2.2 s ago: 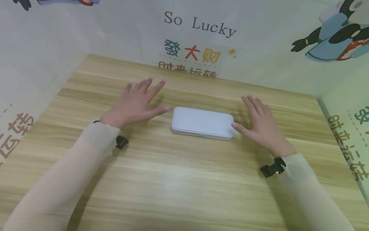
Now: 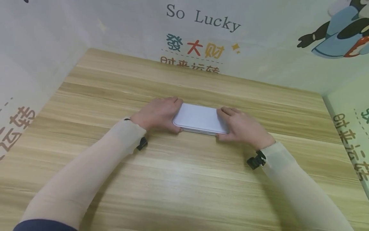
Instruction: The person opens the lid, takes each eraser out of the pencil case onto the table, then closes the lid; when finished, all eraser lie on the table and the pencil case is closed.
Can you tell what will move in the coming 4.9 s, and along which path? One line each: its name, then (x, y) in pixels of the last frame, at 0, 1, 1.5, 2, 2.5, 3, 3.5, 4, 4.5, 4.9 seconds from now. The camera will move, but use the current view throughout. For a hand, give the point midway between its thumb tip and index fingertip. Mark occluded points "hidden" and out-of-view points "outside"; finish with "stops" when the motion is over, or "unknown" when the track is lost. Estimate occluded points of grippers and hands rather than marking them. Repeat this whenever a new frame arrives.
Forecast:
lavender hinged pencil case: (200, 119) (198, 119) (199, 119) (201, 119) (205, 120) (206, 116) (207, 110) stops
right hand: (211, 122) (205, 122) (206, 122) (210, 122) (224, 122) (231, 108) (233, 96) (229, 96) (228, 100) (228, 100)

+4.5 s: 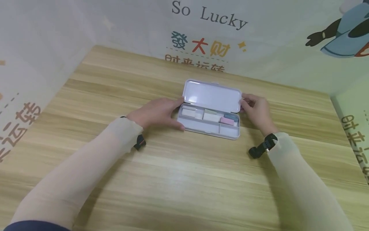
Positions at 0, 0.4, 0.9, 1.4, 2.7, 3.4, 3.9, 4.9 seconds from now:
small white eraser: (212, 117) (212, 117) (212, 117) (211, 117) (214, 116) (219, 110) (242, 99) (257, 97)
right hand: (232, 99) (233, 99) (226, 99) (206, 116) (207, 116) (211, 112) (233, 102) (247, 98)

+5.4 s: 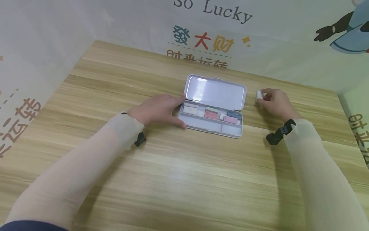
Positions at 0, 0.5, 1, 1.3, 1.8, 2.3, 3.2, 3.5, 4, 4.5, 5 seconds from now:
blue eraser: (234, 115) (234, 115) (234, 115) (234, 115) (234, 114) (232, 114) (234, 113) (235, 112) (252, 101) (273, 99) (274, 100)
right hand: (249, 97) (249, 97) (251, 97) (241, 102) (227, 116) (223, 116) (225, 115) (228, 114) (245, 102) (264, 99) (265, 100)

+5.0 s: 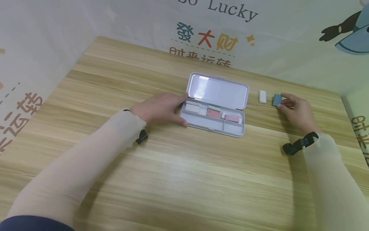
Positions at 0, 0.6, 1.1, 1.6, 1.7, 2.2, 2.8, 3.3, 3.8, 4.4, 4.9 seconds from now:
light pink eraser: (232, 118) (232, 118) (232, 118) (232, 118) (232, 118) (232, 118) (232, 118) (232, 119) (235, 118) (241, 113) (277, 103)
right hand: (268, 100) (268, 101) (268, 101) (268, 96) (262, 96) (230, 115) (223, 117) (223, 120) (225, 119) (232, 113) (266, 104)

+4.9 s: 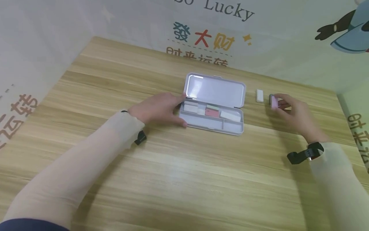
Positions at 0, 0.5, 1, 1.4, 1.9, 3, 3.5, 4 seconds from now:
light pink eraser: (274, 102) (289, 104) stops
right hand: (263, 103) (276, 103) (276, 104) (277, 105) (279, 102) (224, 116) (222, 116) (221, 119)

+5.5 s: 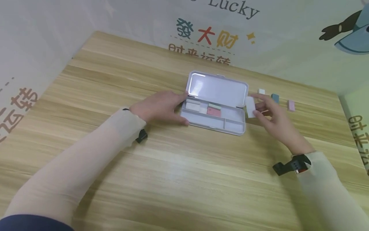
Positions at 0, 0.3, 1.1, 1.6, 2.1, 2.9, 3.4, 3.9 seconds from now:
large white eraser: (251, 107) (271, 103) (307, 108) (307, 109) stops
right hand: (244, 104) (263, 100) (299, 105) (298, 106) (295, 109) (295, 110) (298, 106) (251, 98)

